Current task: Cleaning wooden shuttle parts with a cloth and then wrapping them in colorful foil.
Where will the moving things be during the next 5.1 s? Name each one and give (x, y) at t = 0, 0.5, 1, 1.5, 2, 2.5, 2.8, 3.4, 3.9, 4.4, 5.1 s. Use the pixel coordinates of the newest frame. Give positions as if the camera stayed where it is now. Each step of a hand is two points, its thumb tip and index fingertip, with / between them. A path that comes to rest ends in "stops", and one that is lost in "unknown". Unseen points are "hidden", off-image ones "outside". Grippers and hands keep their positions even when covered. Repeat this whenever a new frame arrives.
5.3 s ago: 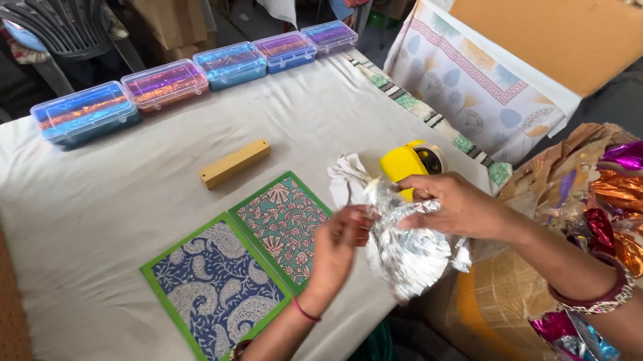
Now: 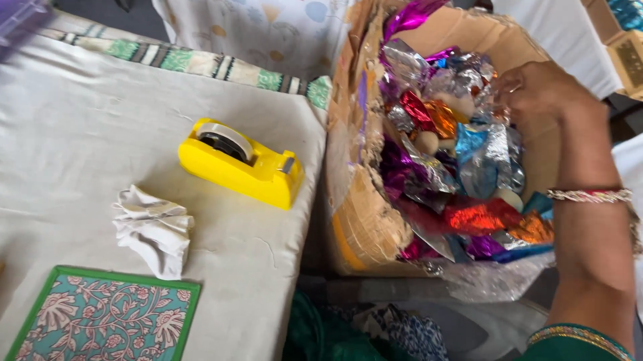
blue foil sheet with silver back: (482, 160) (509, 180) (444, 96) (181, 264) outside outside outside outside outside outside outside
right hand: (504, 103)/(502, 85) (506, 162)/(504, 131) (433, 85)/(440, 69) (130, 249)/(128, 239) outside outside outside outside outside outside outside

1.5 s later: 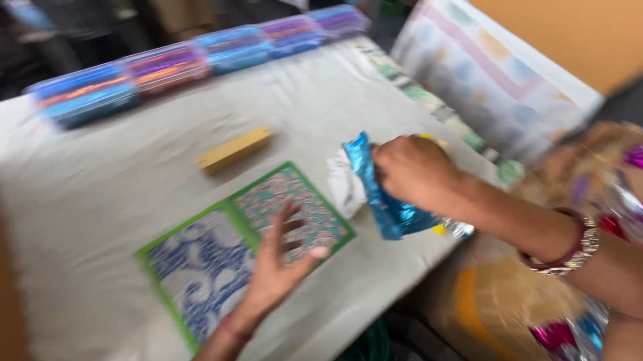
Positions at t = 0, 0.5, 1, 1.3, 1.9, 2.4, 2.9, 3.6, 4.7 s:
blue foil sheet with silver back: (387, 199) (239, 238) (241, 252) (250, 254) (239, 257) (234, 268) (241, 265) (253, 246) (249, 247)
rectangular wooden shuttle block: (234, 150) (234, 150) (234, 150) (234, 150) (234, 150) (234, 150) (234, 150) (238, 148) (240, 222)
left hand: (320, 251)/(285, 199) (182, 229)/(191, 224) (187, 231)/(187, 234) (206, 239)/(199, 220) (215, 323)/(212, 304) (228, 250)/(238, 231) (229, 253)/(222, 224) (257, 270)/(219, 223) (239, 266)/(186, 213)
right hand: (383, 168)/(383, 162) (242, 195)/(245, 192) (248, 230)/(240, 223) (240, 243)/(210, 202) (242, 275)/(220, 213) (247, 296)/(221, 246) (279, 305)/(246, 273) (242, 160)/(225, 132) (240, 248)/(231, 224)

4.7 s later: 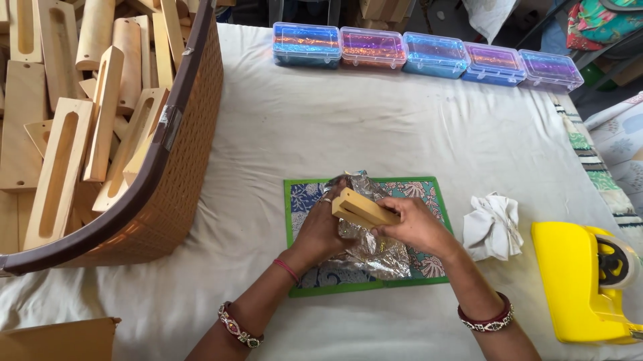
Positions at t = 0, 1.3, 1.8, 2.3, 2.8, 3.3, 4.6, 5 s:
blue foil sheet with silver back: (372, 236) (368, 229) (350, 232) (332, 235) (315, 238) (366, 228) (358, 235) (362, 218)
rectangular wooden shuttle block: (368, 210) (355, 207) (336, 210) (321, 212) (309, 213) (356, 206) (364, 216) (368, 210)
left hand: (361, 248)/(342, 180) (327, 200)/(318, 170) (310, 178)/(293, 152) (214, 174)/(195, 149) (264, 202)/(254, 173) (349, 218)/(327, 175) (325, 217)/(329, 197) (326, 220)/(332, 220)
right hand: (373, 233)/(372, 209) (351, 217)/(356, 170) (305, 217)/(288, 180) (326, 170)/(316, 146) (327, 193)/(326, 167) (373, 219)/(370, 181) (373, 226)/(365, 192) (371, 222)/(366, 192)

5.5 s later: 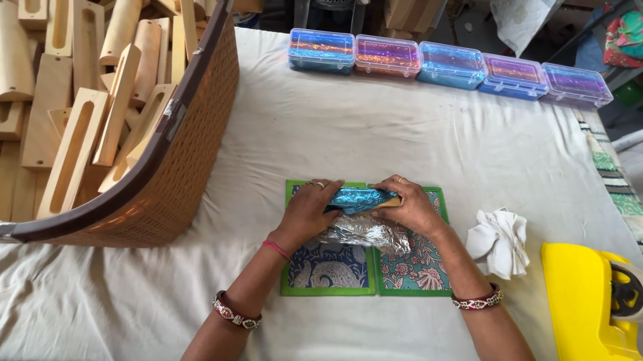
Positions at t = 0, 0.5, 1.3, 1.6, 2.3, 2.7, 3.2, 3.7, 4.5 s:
blue foil sheet with silver back: (364, 215) (361, 216) (356, 208) (356, 208) (360, 211) (350, 206) (354, 200) (360, 199) (360, 194)
left hand: (340, 215)/(342, 179) (337, 211)/(337, 182) (328, 212)/(324, 169) (343, 219)/(339, 179) (328, 208)/(334, 187) (300, 211)/(319, 176) (316, 216)/(314, 195) (331, 202)/(326, 187) (324, 214)/(326, 174)
right hand: (372, 217)/(372, 189) (378, 209)/(377, 189) (365, 214)/(372, 194) (367, 212)/(374, 193) (386, 210)/(382, 193) (381, 216)/(378, 189) (383, 210)/(382, 187) stops

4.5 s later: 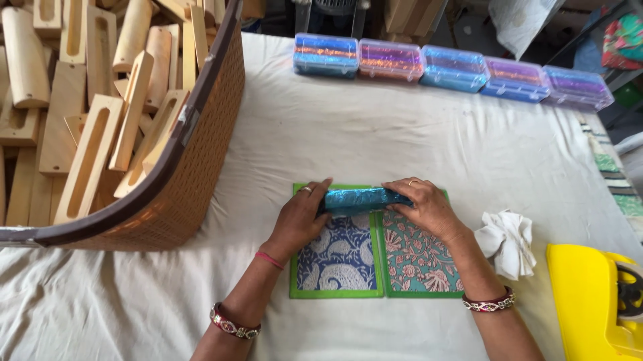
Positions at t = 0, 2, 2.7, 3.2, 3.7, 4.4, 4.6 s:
blue foil sheet with silver back: (362, 200) (379, 156) stops
left hand: (328, 219)/(331, 178) (328, 195)/(326, 190) unknown
right hand: (389, 211)/(383, 187) outside outside outside outside outside outside

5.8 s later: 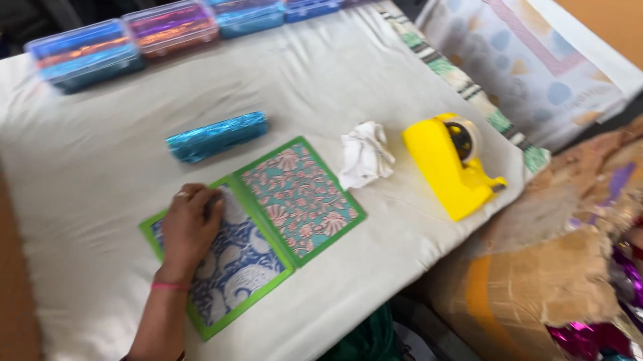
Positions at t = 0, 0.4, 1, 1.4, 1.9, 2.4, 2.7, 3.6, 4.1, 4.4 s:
crumpled white cloth: (366, 154) (366, 154) (366, 154) (366, 154) (366, 154) (366, 154) (366, 154) (366, 154) (366, 154) (360, 168)
long slotted wooden shuttle piece: hidden hidden outside outside outside hidden hidden hidden (259, 183) (256, 202)
slim rounded wooden shuttle piece: hidden hidden hidden hidden hidden hidden hidden hidden (270, 185) (301, 200)
left hand: (220, 202)/(217, 192) (216, 207)/(214, 198) (200, 276)/(186, 247) outside outside unknown

